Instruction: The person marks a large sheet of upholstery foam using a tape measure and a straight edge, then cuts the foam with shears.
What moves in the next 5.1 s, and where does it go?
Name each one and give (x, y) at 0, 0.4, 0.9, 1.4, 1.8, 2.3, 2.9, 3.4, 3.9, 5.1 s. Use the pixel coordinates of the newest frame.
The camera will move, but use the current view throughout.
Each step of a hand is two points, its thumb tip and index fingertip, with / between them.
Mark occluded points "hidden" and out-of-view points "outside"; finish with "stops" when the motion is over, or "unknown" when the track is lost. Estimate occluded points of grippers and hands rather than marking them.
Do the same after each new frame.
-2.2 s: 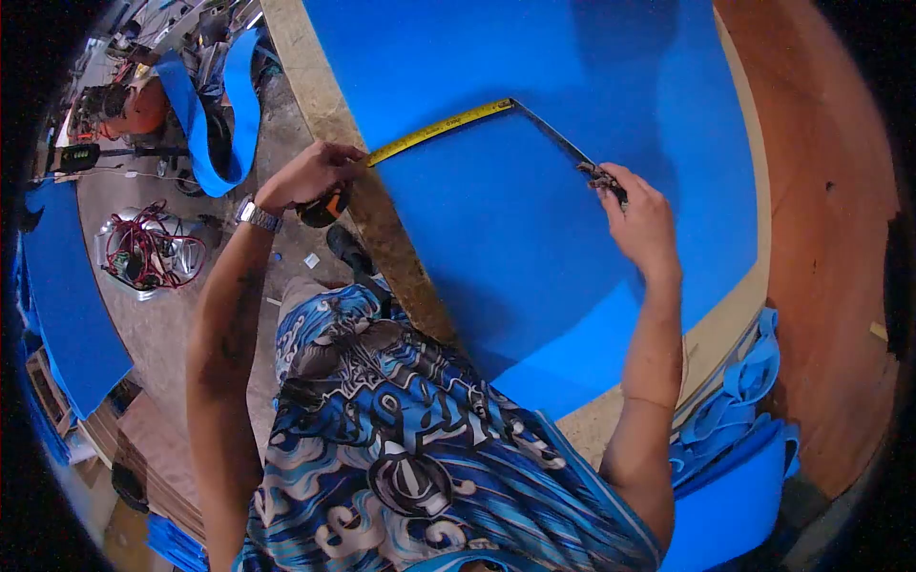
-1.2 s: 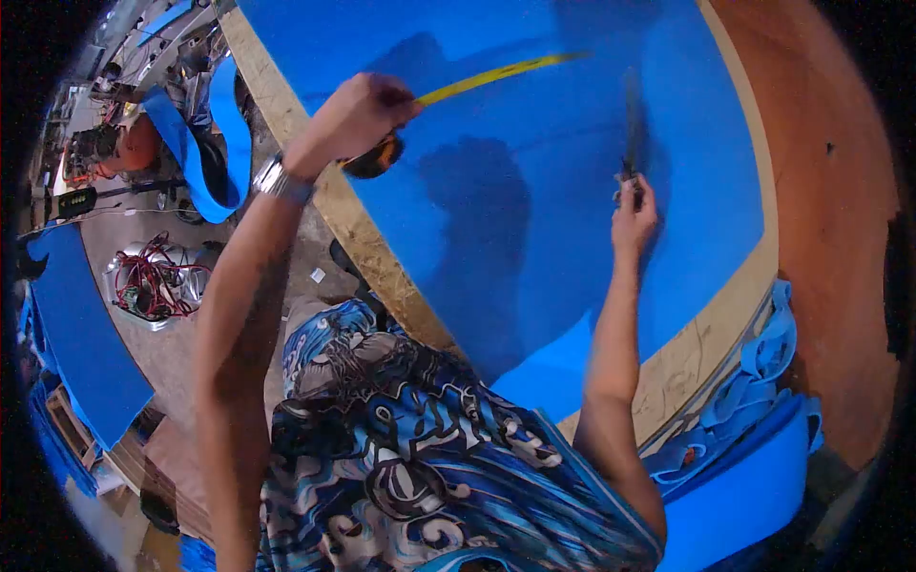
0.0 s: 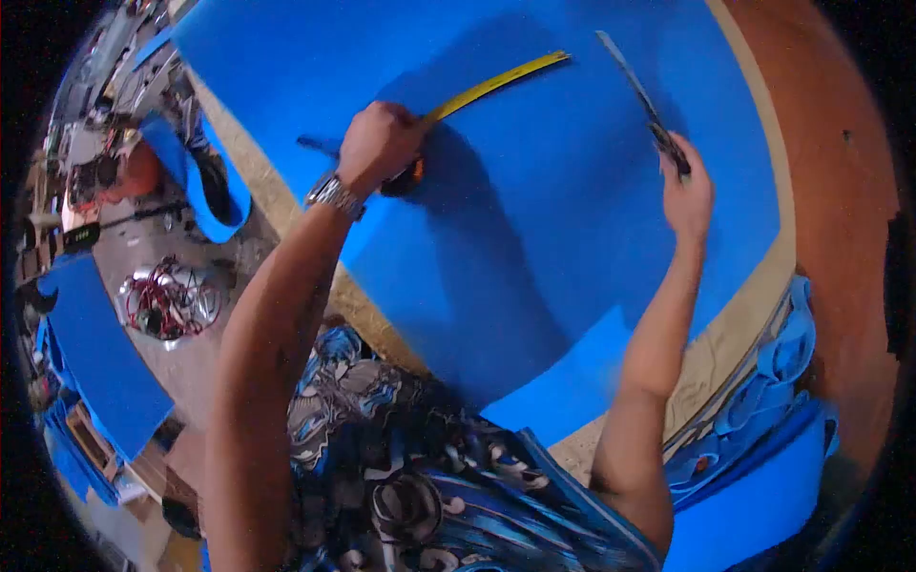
yellow tape measure with black-orange case: (404, 174) (401, 174) (399, 173) (550, 99) (531, 96) (539, 100) (538, 104) (543, 101) (536, 101) (631, 67)
long knife with wrapped handle: (651, 114) (639, 92) (690, 78) (696, 102) (698, 104) (692, 102) (719, 97) (722, 85) (721, 81) (742, 106)
left hand: (431, 124)/(410, 135) (428, 122)/(411, 129) (428, 121)/(409, 129) (584, 65)/(564, 66) (560, 66)/(542, 64) (571, 63)/(548, 66) (563, 66)/(545, 67) (574, 65)/(550, 68) (564, 65)/(543, 65) (649, 48)/(630, 38)
right hand: (662, 155)/(668, 138) (673, 122)/(669, 102) (715, 109)/(711, 91) (691, 132)/(695, 125) (695, 135)/(696, 127) (692, 133)/(693, 125) (718, 126)/(717, 120) (744, 115)/(742, 101) (751, 100)/(744, 85) (738, 129)/(740, 124)

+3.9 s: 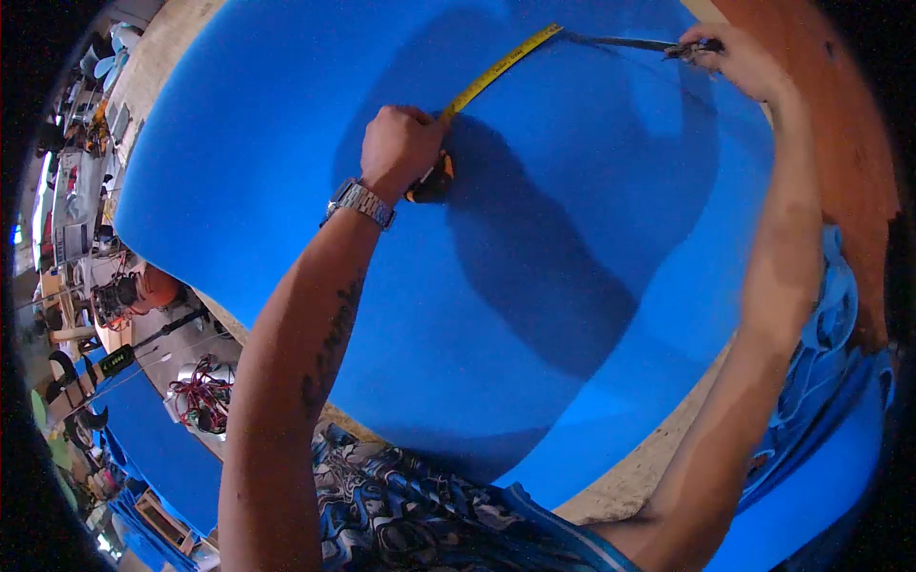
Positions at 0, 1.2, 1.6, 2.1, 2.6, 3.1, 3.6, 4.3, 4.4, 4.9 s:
yellow tape measure with black-orange case: (432, 177) (544, 74) (542, 74) (544, 75) (543, 77) (540, 77) (509, 116) (486, 438) (522, 468) (515, 531)
long knife with wrapped handle: (651, 46) (693, 64) (691, 65) (744, 55) (689, 9) (682, 9) (773, 106) (609, 448) (628, 487) (570, 565)
left hand: (446, 123)/(429, 130) (554, 42)/(531, 40) (556, 41)/(529, 40) (559, 38)/(527, 40) (554, 41)/(526, 43) (550, 47)/(522, 43) (528, 54)/(530, 72) (277, 501)/(221, 422) (260, 472)/(218, 409) (328, 456)/(310, 425)
right hand: (697, 55)/(681, 37) (698, 97)/(700, 88) (696, 96)/(699, 87) (729, 80)/(733, 73) (721, 31)/(713, 19) (718, 26)/(706, 17) (766, 122)/(746, 115) (513, 446)/(504, 438) (552, 477)/(545, 471) (532, 545)/(533, 536)

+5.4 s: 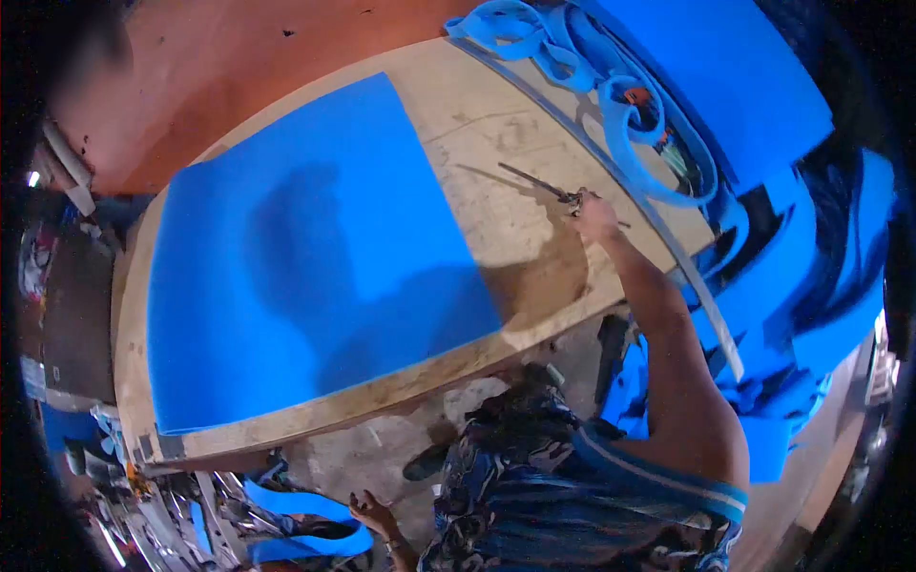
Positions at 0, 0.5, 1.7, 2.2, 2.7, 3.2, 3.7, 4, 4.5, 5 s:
yellow tape measure with black-orange case: (575, 207) (589, 164) stops
long knife with wrapped handle: (547, 186) (580, 123) (620, 226) (529, 252) (511, 194) (514, 211) (523, 184) (535, 188) (529, 188) (525, 187)
long metal straight edge: (633, 196) (570, 102) (387, 174) (314, 346) (335, 286) (332, 289) (350, 293) (381, 284) (383, 277) (380, 274)
left hand: (366, 493)/(351, 492) (482, 428)/(464, 425) (423, 336)/(389, 327) (241, 329)/(236, 347) (243, 321)/(247, 338) (263, 322)/(249, 355) (265, 322)/(246, 354) (263, 352)/(247, 359) (261, 338)/(249, 365) (261, 330)/(252, 361)
right hand: (564, 216)/(581, 202) (593, 139)/(599, 141) (606, 285)/(615, 272) (566, 295)/(560, 273) (531, 230)/(533, 218) (513, 235)/(516, 225) (536, 230)/(530, 218) (559, 217)/(559, 207) (553, 219)/(554, 208) (550, 217)/(551, 208)

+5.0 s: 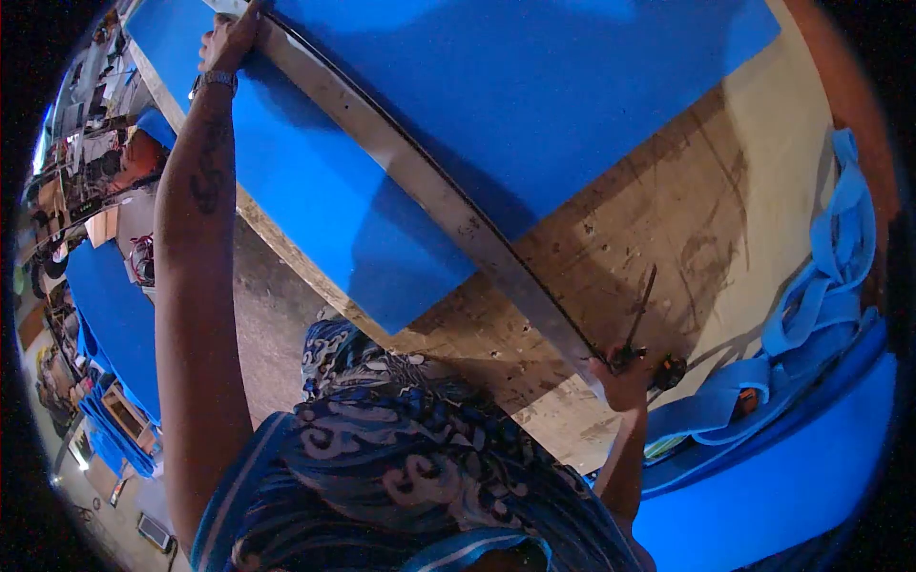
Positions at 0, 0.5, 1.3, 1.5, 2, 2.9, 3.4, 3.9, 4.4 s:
long knife with wrapped handle: (638, 317) (632, 324) (632, 321) (633, 320) (631, 317) (629, 322) (629, 198) outside outside
long metal straight edge: (404, 164) (408, 155) (405, 151) (405, 154) (390, 131) (385, 119) (363, 80) outside outside
left hand: (264, 3)/(231, 21) (266, 9)/(224, 18) (260, 4)/(217, 18) (262, 4)/(220, 17) (260, 2)/(214, 20) (254, 2)/(210, 17) (254, 20)/(228, 8) (291, 37)/outside (255, 38)/outside
right hand: (589, 366)/(605, 358) (584, 371)/(608, 348) (587, 363)/(605, 352) (589, 362)/(607, 345) (582, 365)/(601, 344) (586, 367)/(605, 359) (583, 346)/(556, 288) outside unknown

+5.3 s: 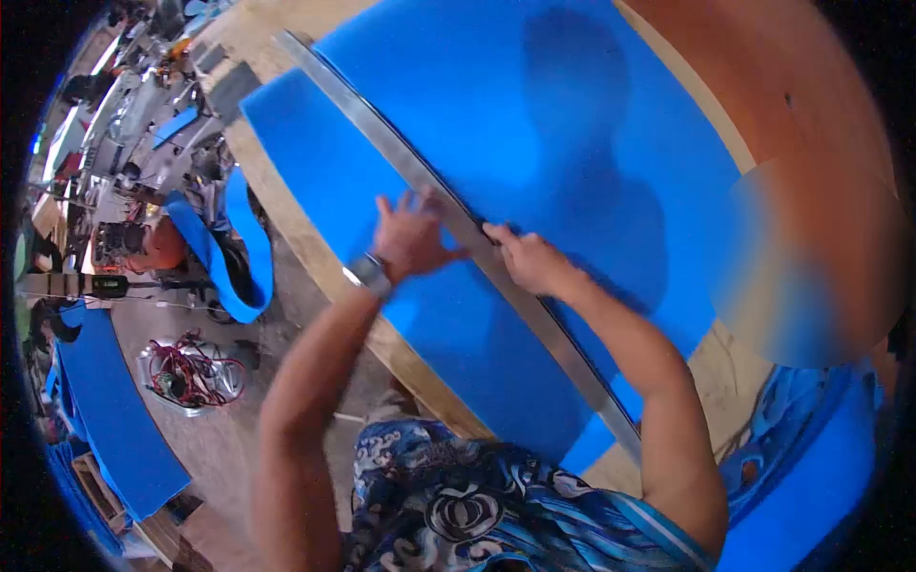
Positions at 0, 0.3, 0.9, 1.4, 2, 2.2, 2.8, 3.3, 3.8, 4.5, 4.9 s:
long knife with wrapped handle: (479, 225) (617, 416) (655, 453) stops
long metal straight edge: (465, 229) (465, 229) (465, 229) (517, 268) (558, 196) (563, 206) (529, 75) stops
folded blue foam strip: hidden (495, 371) (495, 371) (495, 371) (438, 339) (366, 444) outside outside outside outside outside
left hand: (465, 257)/(440, 204) (460, 247)/(438, 206) (476, 285)/(456, 251) (481, 380)/(425, 365) (425, 358)/(420, 362) (283, 446)/(289, 434) outside outside outside (434, 530)/(431, 516) (349, 525)/(335, 514)
right hand: (501, 251)/(491, 230) (636, 443)/(629, 425) (643, 479)/(661, 458) (637, 471)/(653, 449) (645, 402)/(655, 381) (650, 407)/(659, 387) outside outside outside outside outside

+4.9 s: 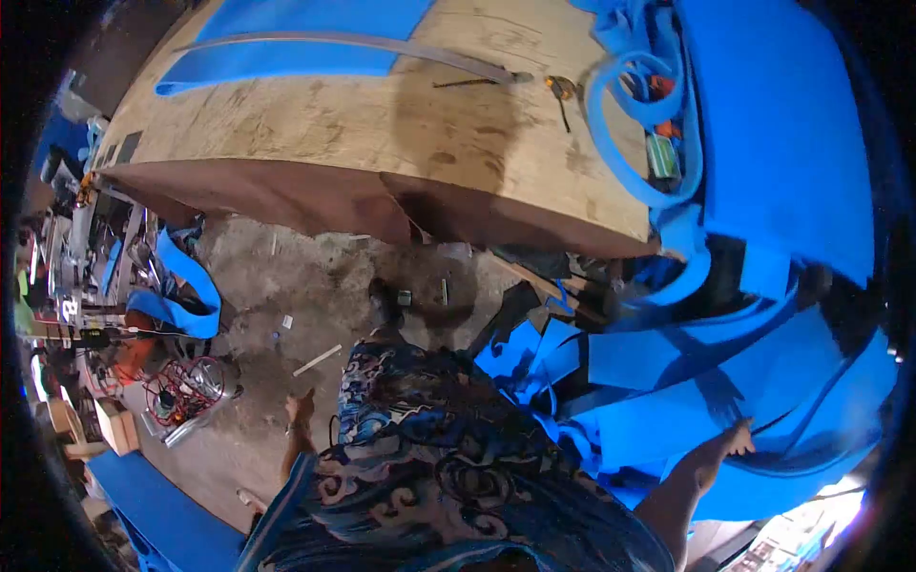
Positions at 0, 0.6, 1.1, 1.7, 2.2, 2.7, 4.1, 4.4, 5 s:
long knife with wrapped handle: (472, 83) (472, 83) (472, 83) (472, 83) (472, 83) (472, 83) (504, 101) (493, 113) (490, 93)
long metal straight edge: (365, 41) (365, 41) (296, 46) (304, 29) (307, 49) (284, 106) (336, 186) (338, 174) (354, 168)
large blue foam sheet: (301, 31) (301, 31) (289, 16) (292, 15) (263, 44) (260, 69) (325, 69) stops
left hand: (309, 391)/(295, 389) (229, 110)/(235, 110) (244, 75)/(250, 90) (246, 62)/(249, 74) (219, 96)/(225, 106) (200, 136)/(203, 150) (259, 85)/(227, 101) stops
right hand: (754, 415)/(749, 448) (443, 84)/(459, 55) (406, 57)/(402, 32) (387, 47)/(390, 29) (384, 64)/(392, 46) (386, 84)/(389, 66) (525, 92)/(523, 78) (491, 113)/(496, 110) (482, 102)/(489, 101)

